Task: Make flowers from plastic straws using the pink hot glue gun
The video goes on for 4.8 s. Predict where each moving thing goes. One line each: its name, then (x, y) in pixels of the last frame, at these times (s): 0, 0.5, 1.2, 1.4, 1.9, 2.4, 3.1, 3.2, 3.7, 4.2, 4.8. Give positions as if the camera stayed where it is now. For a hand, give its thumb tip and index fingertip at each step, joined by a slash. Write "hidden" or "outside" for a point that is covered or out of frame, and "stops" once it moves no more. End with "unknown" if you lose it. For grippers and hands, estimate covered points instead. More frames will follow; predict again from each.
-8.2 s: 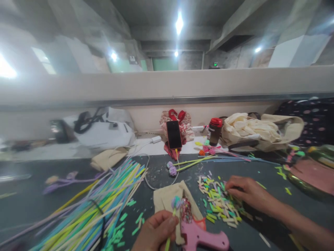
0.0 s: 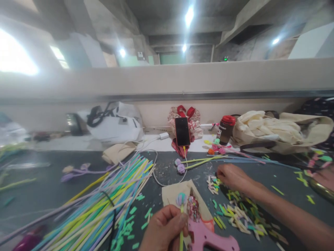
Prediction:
pastel straw flower on a yellow-green stem: hidden (183, 206) (181, 207) (182, 208) (184, 211) (184, 210) (194, 223) (194, 224) stops
short pale pink straw piece: hidden (210, 191) (188, 210) (191, 216) (193, 222) (191, 220) hidden hidden hidden hidden hidden
right hand: (216, 176)/(220, 178) (213, 194)/(212, 197) (192, 217)/(191, 223) (190, 217)/(192, 222) (195, 220)/(195, 225) (195, 220)/(195, 228) (197, 215)/(199, 224) (199, 215)/(202, 226) (201, 221)/(205, 231) (201, 220)/(205, 232) (203, 218)/(202, 230)

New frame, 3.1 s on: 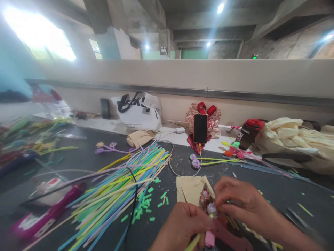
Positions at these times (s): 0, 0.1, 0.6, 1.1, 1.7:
left hand: (212, 224)/(210, 237) (213, 225)/(210, 238) (215, 231)/(213, 241) (215, 233)/(212, 242) (216, 228)/(212, 238)
right hand: (217, 205)/(219, 214) (218, 206)/(221, 216) (220, 212)/(224, 222) (219, 212)/(222, 223) (222, 210)/(220, 220)

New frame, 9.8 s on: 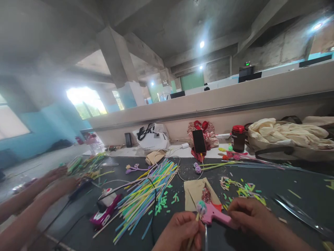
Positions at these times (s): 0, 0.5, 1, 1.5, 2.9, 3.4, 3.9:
pastel straw flower on a yellow-green stem: (200, 212) (202, 186) (203, 187) (207, 189) hidden hidden (196, 179)
left hand: (199, 222)/(201, 235) (207, 194)/(205, 201) (208, 194)/(207, 203) (209, 197)/(210, 205) unknown
right hand: (229, 214)/(231, 223) (261, 182)/(262, 189) (255, 192)/(249, 192) (249, 198)/(241, 192) (261, 186)/(262, 191) (258, 191)/(258, 196) (250, 194)/(249, 197)

